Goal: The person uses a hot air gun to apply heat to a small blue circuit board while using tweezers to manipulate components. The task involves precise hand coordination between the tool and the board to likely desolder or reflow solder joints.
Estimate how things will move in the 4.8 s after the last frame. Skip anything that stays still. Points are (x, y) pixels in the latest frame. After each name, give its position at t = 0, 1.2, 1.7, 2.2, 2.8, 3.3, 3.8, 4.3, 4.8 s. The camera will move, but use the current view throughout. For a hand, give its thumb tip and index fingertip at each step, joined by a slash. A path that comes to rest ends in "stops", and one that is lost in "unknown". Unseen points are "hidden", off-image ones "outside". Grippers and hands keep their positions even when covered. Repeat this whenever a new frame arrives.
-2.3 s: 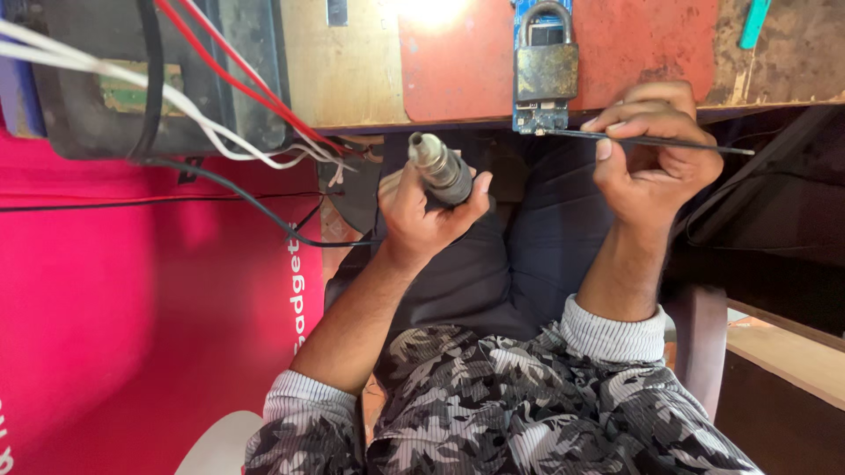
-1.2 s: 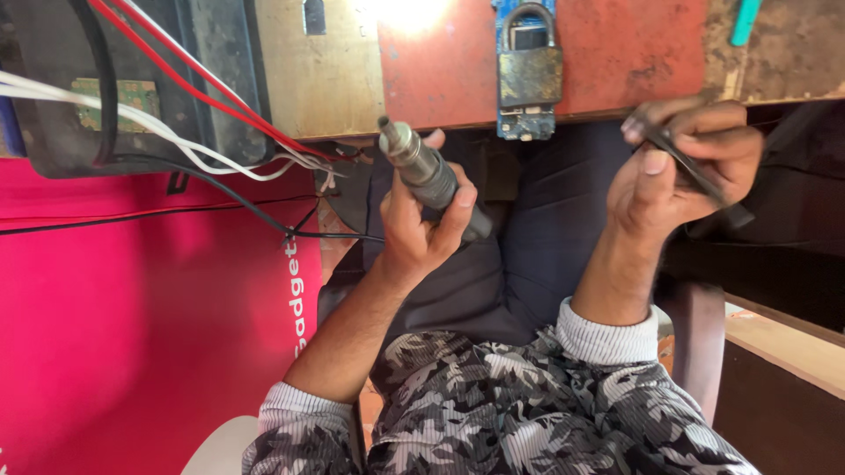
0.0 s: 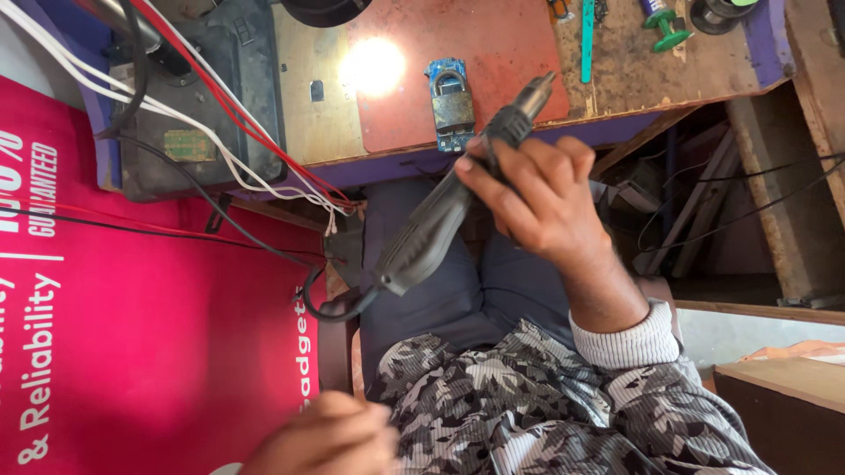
black hot air gun: (452, 201) (316, 242) (243, 265) (241, 290) (274, 267) (275, 271) (276, 271) (275, 271) (269, 274)
black tweezers: hidden (703, 49) (688, 14) stops
flux paste syringe with green plunger: (656, 13) (656, 13) hidden hidden (575, 110) stops
left hand: (414, 430)/(419, 411) (383, 220)/(291, 187) (379, 223)/(225, 191) (391, 248)/(242, 210) (440, 206)/(312, 170) (442, 212)/(319, 169) (446, 211)/(322, 174) (444, 216)/(324, 174) (442, 218)/(319, 170)
right hand: (480, 176)/(461, 161) (686, 47)/(692, 30) unknown

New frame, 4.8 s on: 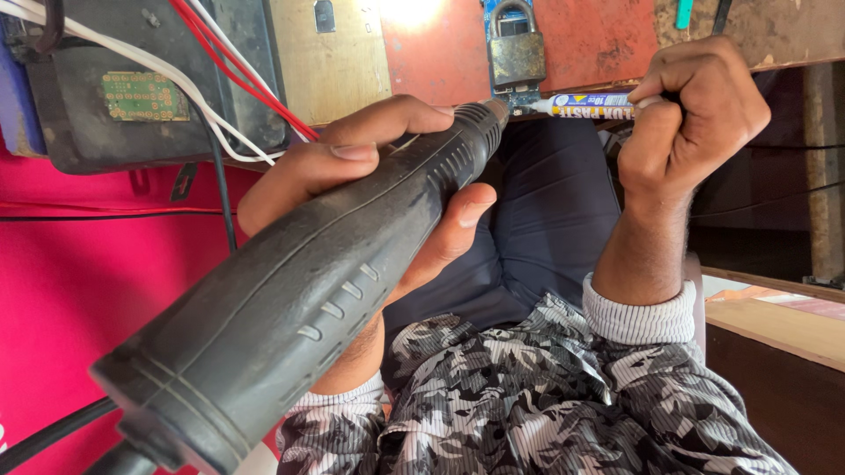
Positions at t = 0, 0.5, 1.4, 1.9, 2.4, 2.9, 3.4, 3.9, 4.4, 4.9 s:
black hot air gun: (310, 267) (310, 265) (314, 264) (295, 255) (311, 223) (328, 209) (343, 220) (376, 198) (418, 163) (447, 141)
black tweezers: (721, 15) (721, 15) (721, 15) (721, 15) (697, 35) (676, 55) (649, 55) (612, 80) stops
flux paste syringe with green plunger: (601, 106) (602, 106) (661, 84) hidden hidden hidden hidden hidden hidden hidden
left hand: (488, 208)/(371, 154) (483, 202)/(355, 140) (491, 202)/(368, 158) (479, 186)/(346, 155) (472, 167)/(351, 122) (483, 166)/(385, 117) (493, 178)/(398, 133) (508, 170)/(430, 127) (535, 140)/(478, 118) (540, 137)/(500, 111)
right hand: (666, 94)/(649, 89) (664, 95)/(648, 87) (746, 83)/(736, 72) unknown

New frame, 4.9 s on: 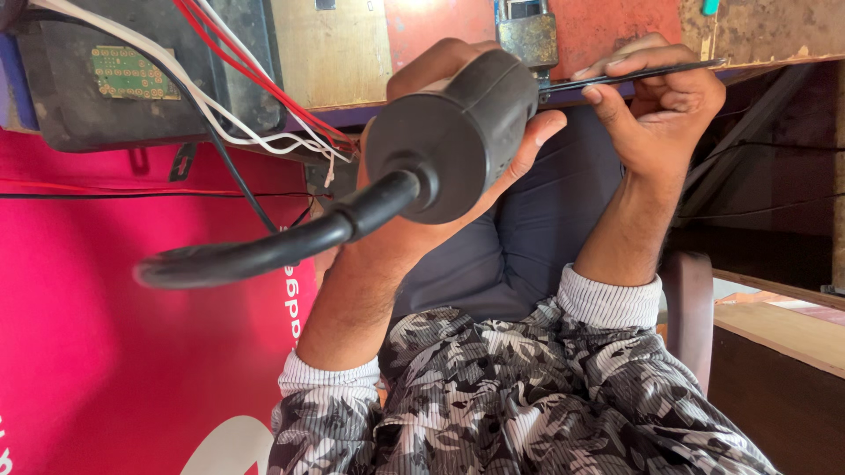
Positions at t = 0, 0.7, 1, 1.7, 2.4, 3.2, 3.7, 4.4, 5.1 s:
black hot air gun: (459, 129) (479, 125) (477, 118) (478, 121) (475, 115) stops

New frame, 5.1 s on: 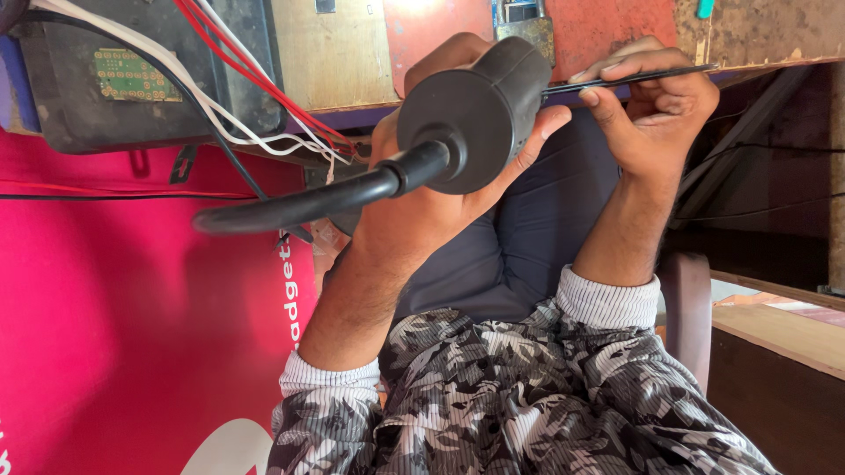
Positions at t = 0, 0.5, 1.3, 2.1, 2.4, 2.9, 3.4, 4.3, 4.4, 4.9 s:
left hand: (557, 126)/(503, 98) (555, 123)/(501, 94) (555, 121)/(502, 95) (560, 125)/(510, 98) (557, 127)/(509, 99) (561, 125)/(512, 98) (555, 123)/(504, 91) (554, 124)/(513, 96) (550, 126)/(526, 101) (552, 125)/(507, 100)

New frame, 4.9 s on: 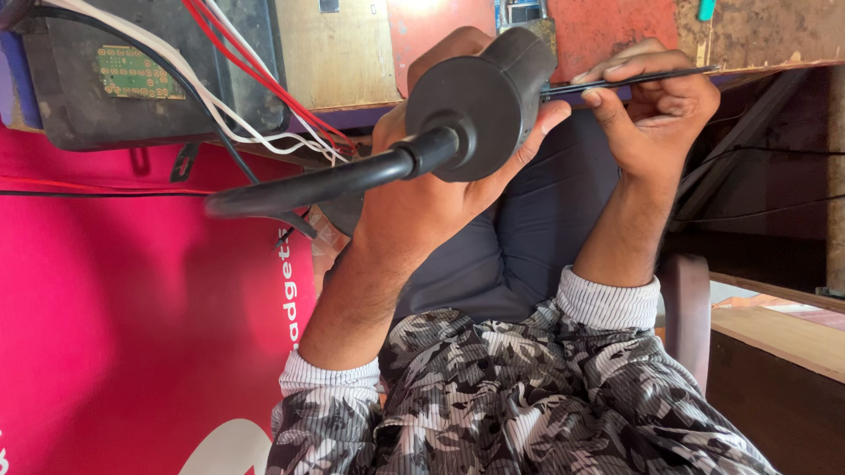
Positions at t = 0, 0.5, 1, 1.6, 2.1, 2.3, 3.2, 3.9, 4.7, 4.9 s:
black hot air gun: (482, 99) (472, 101) (477, 101) (467, 101) (472, 102) (473, 102) (383, 215) (379, 192) (375, 208) (356, 236)
black tweezers: (622, 82) (624, 82) (622, 80) (623, 80) (622, 81) (622, 82) (700, 33) (696, 86) (677, 76) (690, 84)
left hand: (553, 125)/(509, 99) (552, 122)/(507, 98) (534, 115)/(545, 89) (541, 117)/(526, 100) (550, 119)/(513, 101) (540, 114)/(542, 94) (482, 192)/(376, 167) (409, 242)/(279, 152) (411, 240)/(254, 191) (439, 193)/(322, 163)
right hand: (586, 92)/(613, 74) (590, 95)/(627, 73) (585, 91)/(613, 73) (586, 91)/(614, 72) (584, 94)/(612, 73) (584, 91)/(613, 73) (717, 62)/(705, 50) (713, 94)/(693, 90) (704, 92)/(685, 86) (674, 89)/(706, 72)

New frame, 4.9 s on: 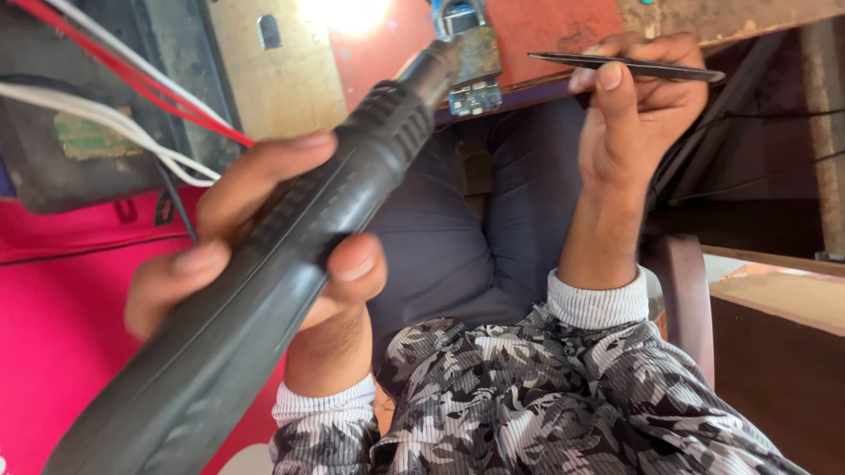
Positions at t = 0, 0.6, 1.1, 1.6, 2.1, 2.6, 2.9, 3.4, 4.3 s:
black hot air gun: (271, 284) (340, 213) (382, 188) hidden hidden hidden hidden hidden hidden
black tweezers: (627, 66) (571, 74) stops
left hand: (352, 227)/(225, 220) (461, 163)/(367, 123) (484, 148)/(395, 101) unknown
right hand: (611, 73)/(642, 50) (530, 83)/(605, 46) (525, 85)/(597, 52) (525, 83)/(596, 51) (526, 86)/(597, 50) (525, 85)/(597, 50) (526, 85)/(598, 48) (528, 81)/(599, 49) (522, 87)/(596, 40)

